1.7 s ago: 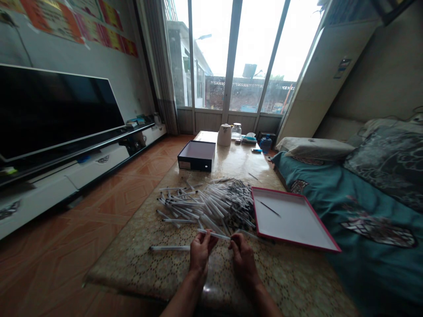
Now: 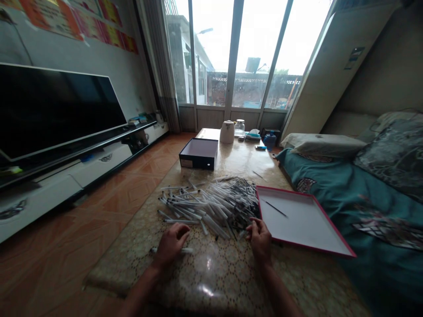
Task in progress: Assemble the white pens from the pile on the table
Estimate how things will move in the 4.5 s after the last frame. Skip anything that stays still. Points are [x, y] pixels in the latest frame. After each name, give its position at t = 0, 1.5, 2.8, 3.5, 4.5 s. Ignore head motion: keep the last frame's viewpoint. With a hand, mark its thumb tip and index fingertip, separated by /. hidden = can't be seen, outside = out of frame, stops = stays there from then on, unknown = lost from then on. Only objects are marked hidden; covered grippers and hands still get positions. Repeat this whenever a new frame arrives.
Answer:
white pen: [172, 250] [215, 246] [218, 236] stops
left hand: [191, 234]/[192, 232] [217, 250]/[216, 251] [215, 233]/[215, 232] stops
right hand: [252, 220]/[250, 219] [227, 250]/[227, 254] [235, 243]/[234, 253] stops

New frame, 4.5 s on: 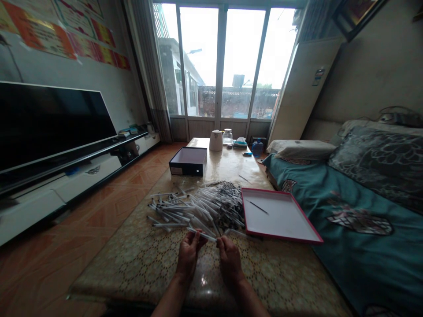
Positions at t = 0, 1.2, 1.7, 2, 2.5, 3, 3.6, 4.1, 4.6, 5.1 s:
left hand: [200, 233]/[200, 232] [200, 233]/[201, 234] [201, 233]/[201, 234] [201, 233]/[201, 234] [200, 233]/[200, 234] [202, 234]/[201, 234] [196, 226]/[196, 230] [207, 206]/[206, 206] [181, 226]/[185, 220] [178, 227]/[181, 226]
right hand: [219, 239]/[217, 249] [219, 241]/[219, 242] [220, 240]/[218, 240] [220, 240]/[218, 238] [223, 239]/[222, 237] [221, 240]/[220, 242] [243, 225]/[244, 227] [233, 213]/[234, 215] [231, 244]/[226, 245] [233, 238]/[231, 241]

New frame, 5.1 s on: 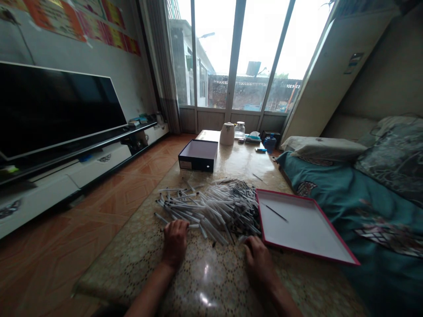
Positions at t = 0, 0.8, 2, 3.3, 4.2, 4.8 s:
white pen: [182, 226] [213, 248] [210, 247] [210, 244] [218, 216] [214, 225]
left hand: [187, 228]/[191, 227] [219, 255]/[220, 254] [214, 251]/[218, 251] [206, 238]/[206, 238] [216, 213]/[215, 214] [211, 223]/[211, 222]
right hand: [248, 247]/[246, 250] [228, 256]/[225, 258] [244, 206]/[244, 200] [230, 251]/[227, 259] [235, 221]/[232, 218] [237, 229]/[234, 237]

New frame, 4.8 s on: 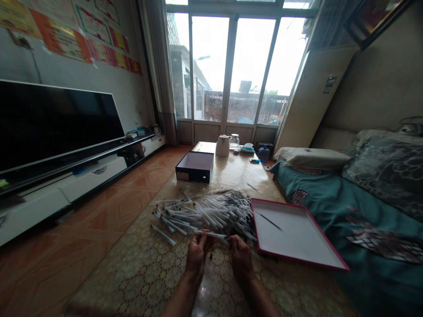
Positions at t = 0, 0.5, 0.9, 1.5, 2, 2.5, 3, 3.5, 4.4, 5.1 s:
left hand: [208, 233]/[207, 232] [209, 235]/[209, 234] [209, 235]/[209, 234] [209, 235]/[208, 234] [209, 234]/[209, 234] [210, 235]/[209, 234] [209, 234]/[208, 234] [209, 234]/[208, 233] [209, 233]/[201, 224] [178, 228]/[182, 224]
right hand: [233, 238]/[230, 247] [230, 242]/[229, 250] [230, 240]/[229, 250] [229, 241]/[228, 241] [231, 240]/[228, 245] [231, 240]/[227, 241] [232, 242]/[231, 238] [232, 240]/[230, 241] [249, 237]/[252, 228] [247, 237]/[254, 227]

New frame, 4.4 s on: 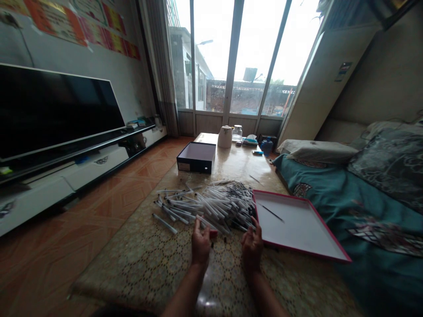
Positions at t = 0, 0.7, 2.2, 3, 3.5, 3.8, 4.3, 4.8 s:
white pen: hidden [173, 217] [211, 236] [212, 236] [210, 237] [213, 238] [210, 214] [206, 235]
left hand: [211, 223]/[202, 214] [179, 218]/[183, 214] [213, 239]/[214, 239] [214, 240]/[214, 240] [212, 241]/[213, 241] [218, 243]/[216, 246] [216, 213]/[216, 213] [200, 232]/[200, 230]
right hand: [251, 228]/[253, 219] [248, 227]/[256, 218] [224, 240]/[220, 244] [223, 241]/[219, 244] [223, 239]/[222, 244] [228, 241]/[228, 245] [241, 206]/[238, 202] [224, 242]/[222, 255]

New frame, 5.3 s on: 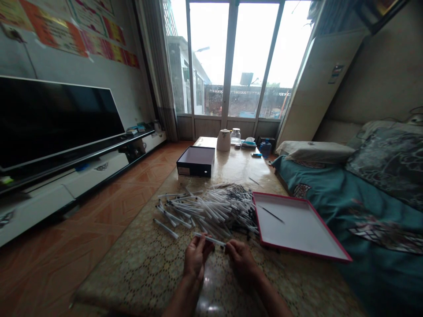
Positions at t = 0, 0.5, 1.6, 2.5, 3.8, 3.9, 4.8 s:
left hand: [206, 236]/[205, 234] [206, 235]/[206, 234] [206, 234]/[206, 234] [207, 235]/[207, 235] [203, 228]/[202, 231] [207, 230]/[206, 230] [176, 234]/[181, 232]
right hand: [227, 242]/[227, 256] [228, 244]/[227, 241] [230, 242]/[226, 248] [230, 245]/[226, 248] [255, 238]/[254, 236] unknown

